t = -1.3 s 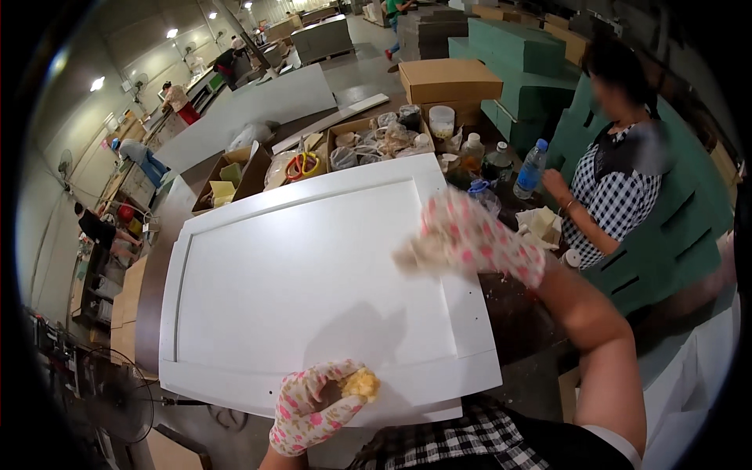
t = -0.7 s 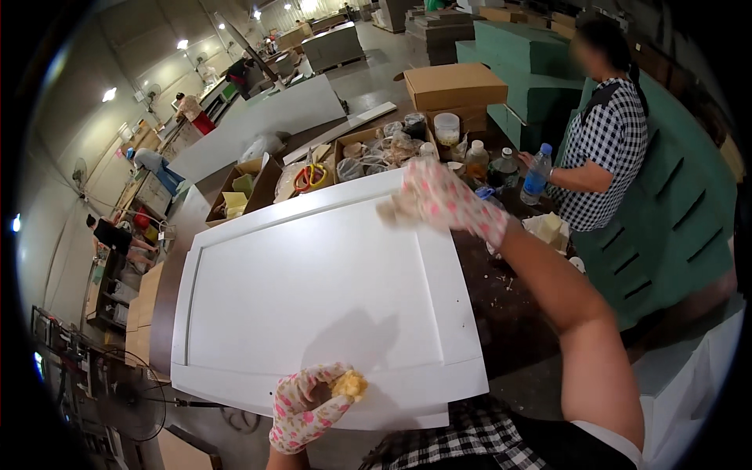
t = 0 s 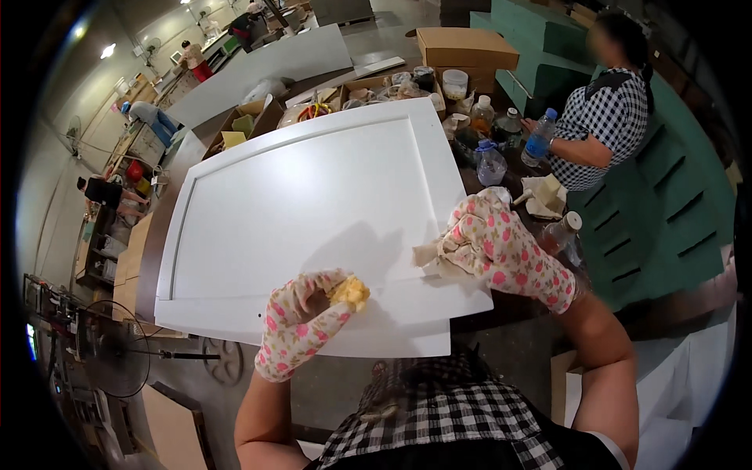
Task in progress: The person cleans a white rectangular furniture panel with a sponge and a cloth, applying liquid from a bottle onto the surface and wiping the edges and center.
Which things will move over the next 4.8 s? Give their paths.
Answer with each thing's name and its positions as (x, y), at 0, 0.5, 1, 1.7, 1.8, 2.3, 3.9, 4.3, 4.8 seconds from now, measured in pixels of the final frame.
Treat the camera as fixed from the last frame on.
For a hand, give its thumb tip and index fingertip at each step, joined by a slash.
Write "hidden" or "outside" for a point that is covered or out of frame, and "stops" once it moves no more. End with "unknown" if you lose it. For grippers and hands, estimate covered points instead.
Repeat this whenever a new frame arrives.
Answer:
yellow sponge: (349, 293) (228, 278) (210, 301) (200, 325) (206, 328) (208, 319) hidden hidden hidden
beige cloth: (445, 255) (453, 264) (426, 272) (315, 286) (314, 283) (320, 281) (333, 284) (178, 302) (183, 317)
white framed furniture panel: (308, 208) (284, 221) (263, 226) (236, 229) (237, 229) (249, 227) (265, 215) (265, 225) (265, 225)
left hand: (346, 309)/(342, 279) (215, 286)/(226, 267) (192, 310)/(214, 290) (204, 337)/(192, 307) (210, 339)/(196, 311) (216, 332)/(197, 301) (151, 425)/(162, 409) (141, 290)/(142, 270) (145, 290)/(146, 271)
right hand: (445, 268)/(443, 245) (445, 270)/(456, 255) (408, 278)/(413, 265) (331, 294)/(338, 281) (333, 294)/(338, 282) (336, 293)/(341, 278) (339, 290)/(351, 280) (191, 311)/(193, 302) (197, 321)/(198, 300)

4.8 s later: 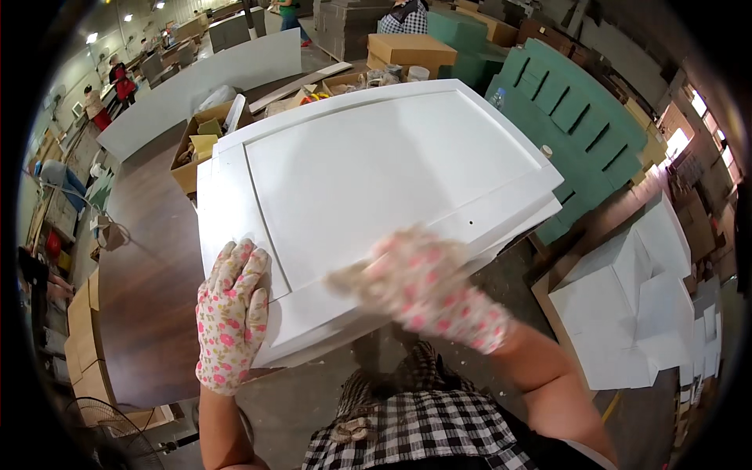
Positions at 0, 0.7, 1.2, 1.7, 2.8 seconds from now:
beige cloth: (357, 283) (330, 283) (243, 349) (307, 319) (535, 175)
left hand: (253, 293)/(256, 259) (263, 245)/(279, 213) (269, 243)/(284, 214) (267, 248)/(280, 219) (218, 253)/(206, 207)
right hand: (398, 266)/(396, 239) (336, 305)/(323, 295) (274, 350)/(257, 346) (311, 324)/(305, 316) (536, 158)/(532, 159)

